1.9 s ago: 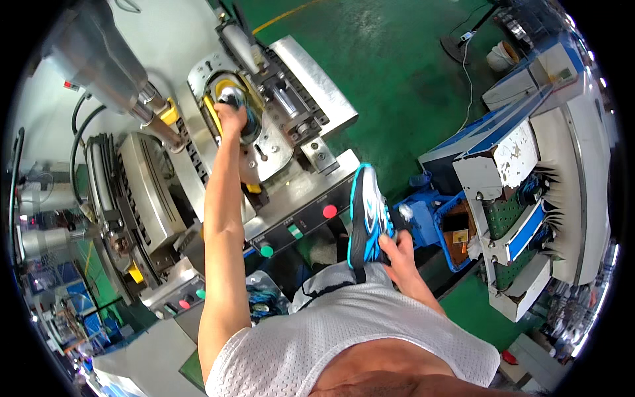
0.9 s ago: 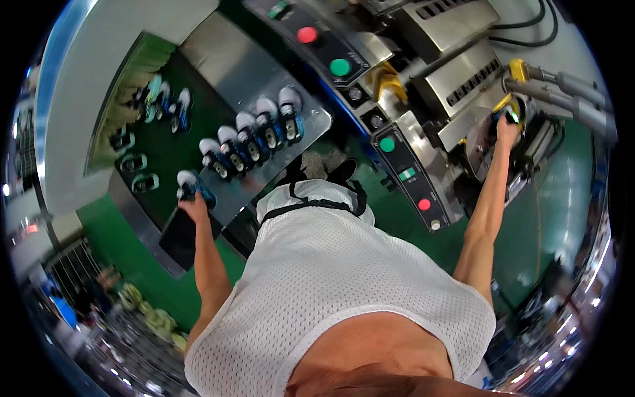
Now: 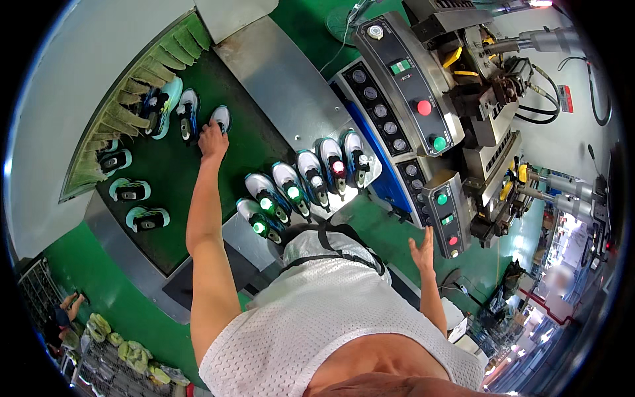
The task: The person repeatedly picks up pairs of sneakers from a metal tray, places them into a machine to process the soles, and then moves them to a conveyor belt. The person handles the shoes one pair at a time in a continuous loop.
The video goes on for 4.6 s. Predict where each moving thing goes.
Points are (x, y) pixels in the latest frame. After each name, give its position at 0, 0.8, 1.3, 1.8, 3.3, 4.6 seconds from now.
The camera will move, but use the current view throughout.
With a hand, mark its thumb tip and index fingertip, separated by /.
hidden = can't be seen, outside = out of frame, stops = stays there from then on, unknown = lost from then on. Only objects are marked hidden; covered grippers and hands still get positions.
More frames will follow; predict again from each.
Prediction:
white, black and blue sneaker: (217, 126) (420, 202) (477, 194) (483, 199) (492, 144) (468, 64)
white, black and blue sneaker: hidden hidden (521, 77) (521, 77) (499, 60) (252, 251)
left hand: (225, 134)/(212, 124) (389, 179)/(384, 157) (407, 165)/(406, 154) (406, 162)/(406, 148) (475, 49)/(473, 29) (252, 247)/(236, 255)
right hand: (411, 242)/(427, 226) (440, 201)/(411, 186) (485, 214)/(470, 184) (491, 218)/(476, 186) (497, 160)/(488, 147) (395, 143)/(407, 119)

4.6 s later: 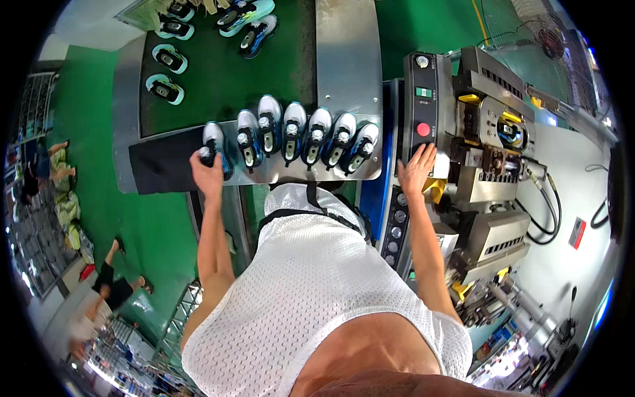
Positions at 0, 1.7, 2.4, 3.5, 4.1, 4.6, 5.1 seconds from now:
white, black and blue sneaker: (248, 140) (233, 341) (311, 386) hidden hidden hidden hidden
white, black and blue sneaker: (215, 150) (278, 366) (259, 389) hidden hidden hidden hidden
white, black and blue sneaker: (258, 36) (258, 36) (258, 36) (258, 36) (258, 43) (375, 222) (401, 310)
left hand: (219, 154)/(201, 151) (277, 297)/(305, 294) (308, 263)/(318, 260) (154, 92)/(149, 89) (261, 38)/(256, 29) (360, 185)/(387, 170) (473, 270)/(484, 255)
right hand: (403, 161)/(427, 145) (222, 337)/(224, 346) (309, 338)/(319, 347) (346, 218)/(355, 214) (331, 232)/(341, 229) (388, 228)/(361, 215) (389, 321)/(389, 306)

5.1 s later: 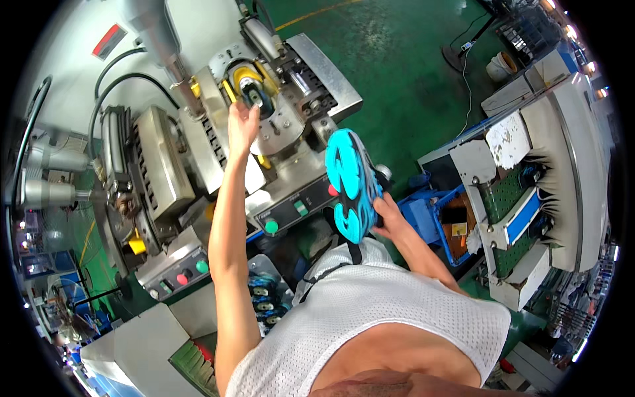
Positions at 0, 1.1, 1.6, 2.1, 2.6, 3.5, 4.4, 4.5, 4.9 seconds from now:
white, black and blue sneaker: (254, 96) (292, 354) (296, 342) (302, 342) stops
white, black and blue sneaker: hidden hidden hidden hidden hidden (111, 225) (135, 181) (140, 178) (114, 210)
white, black and blue sneaker: (352, 186) (257, 76) (257, 69) (257, 69) (257, 69) (257, 69) (257, 69) (257, 69) hidden
white, black and blue sneaker: (228, 369) (228, 369) (228, 369) (229, 365) (255, 380) (228, 291) (233, 232) (237, 228) (182, 224)
left hand: (256, 106)/(237, 102) (297, 365)/(285, 372) (303, 336)/(298, 348) (234, 372)/(231, 376) (255, 384)/(255, 391) (212, 314)/(198, 305) (148, 186)/(135, 185) (153, 183)/(139, 182) (122, 209)/(113, 213)
right hand: (372, 199)/(361, 189) (253, 92)/(262, 88) (260, 220)/(242, 196) (299, 228)/(274, 217) (323, 251)/(315, 230) (231, 284)/(232, 278) (242, 244)/(235, 227) (244, 240)/(239, 225) (187, 223)/(189, 227)

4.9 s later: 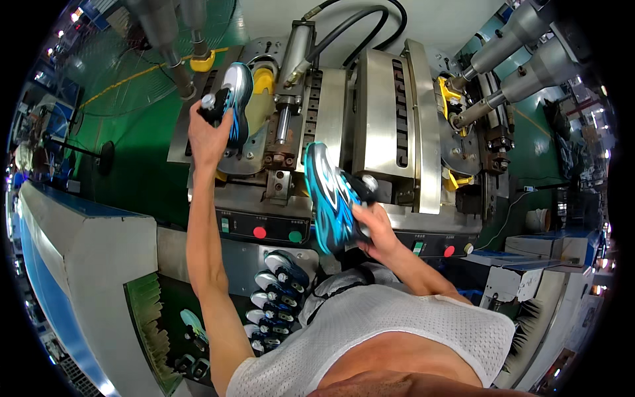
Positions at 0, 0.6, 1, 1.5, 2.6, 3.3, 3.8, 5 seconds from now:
white, black and blue sneaker: (280, 345) (280, 345) (280, 345) (280, 345) (329, 339) (480, 368) (491, 368) hidden
white, black and blue sneaker: (233, 104) (263, 299) (262, 356) (273, 359) (307, 349) (498, 335) (507, 330) hidden
white, black and blue sneaker: (334, 198) (270, 84) (280, 68) (240, 122) hidden hidden hidden hidden
mint green and black sneaker: (245, 382) (245, 382) (245, 382) (245, 382) hidden hidden hidden (234, 369)
left hand: (231, 109)/(206, 102) (279, 310)/(261, 307) (284, 351)/(275, 360) (284, 345)/(279, 355) (302, 346)/(287, 335) (485, 332)/(493, 320) (431, 329)/(432, 321) (232, 372)/(230, 375)
right hand: (355, 207)/(340, 208) (264, 90)/(274, 84) (262, 69)/(264, 68) (299, 227)/(277, 209) (335, 341)/(335, 323) (474, 364)/(478, 368) (480, 333)/(492, 327) (338, 298)/(337, 284)

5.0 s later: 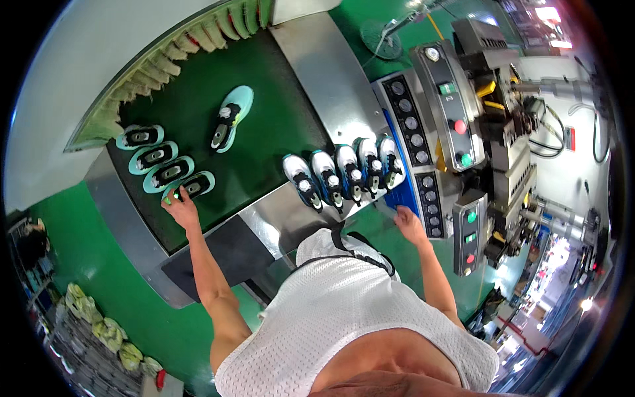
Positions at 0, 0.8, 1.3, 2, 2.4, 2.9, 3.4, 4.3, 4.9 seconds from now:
white, black and blue sneaker: hidden (532, 249) (505, 205) (522, 229) (404, 215) (302, 206) (297, 215) (270, 212) (330, 200)
white, black and blue sneaker: (303, 182) (303, 182) (303, 182) (303, 182) (303, 182) (303, 182) (303, 182) (300, 175) (338, 204)
mint green and black sneaker: (189, 188) (480, 244) (469, 281) (499, 217) (490, 187) (493, 187) (501, 189) hidden hidden
left hand: (181, 188)/(171, 190) (489, 235)/(506, 231) (496, 195)/(495, 181) (501, 208)/(506, 194) (362, 217)/(349, 196) (274, 198)/(254, 207) (271, 211)/(252, 218) (259, 214)/(249, 209) (294, 193)/(279, 175)
right hand: (394, 219)/(399, 209) (458, 245)/(463, 228) (463, 290)/(458, 282) (505, 226)/(499, 224) (499, 187)/(500, 194) (495, 184)/(499, 194) (506, 185)/(509, 189) (293, 192)/(295, 165) (350, 226)/(358, 196)

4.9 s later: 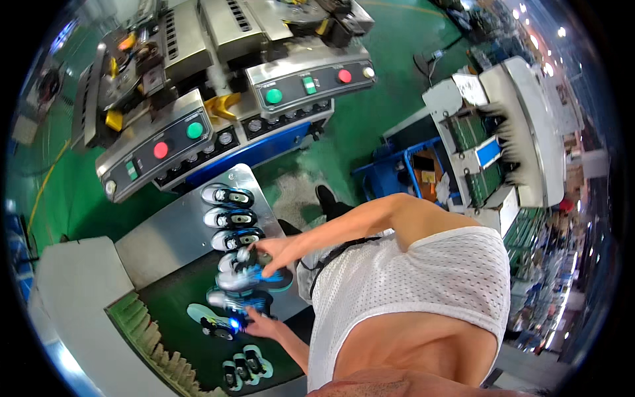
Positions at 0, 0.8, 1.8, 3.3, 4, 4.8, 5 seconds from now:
white, black and blue sneaker: (239, 303) (470, 122) hidden hidden hidden hidden hidden
white, black and blue sneaker: hidden hidden hidden (136, 65) (109, 125) (267, 293) (275, 295)
white, black and blue sneaker: (253, 277) (491, 173) hidden hidden hidden hidden hidden
mint green and black sneaker: (210, 322) hidden (215, 319) (239, 62) (149, 75) stops
left hand: (247, 307)/(236, 312) (469, 132)/(466, 117) (203, 322)/(200, 325) (134, 76)/(121, 78) (107, 135)/(89, 143) (271, 290)/(271, 305) (279, 292)/(283, 307)
right hand: (267, 278)/(246, 256) (489, 176)/(495, 184) (373, 114)/(377, 96) (265, 57)/(244, 60) (153, 61)/(155, 69) (140, 78)/(153, 62) (141, 84)/(154, 66)

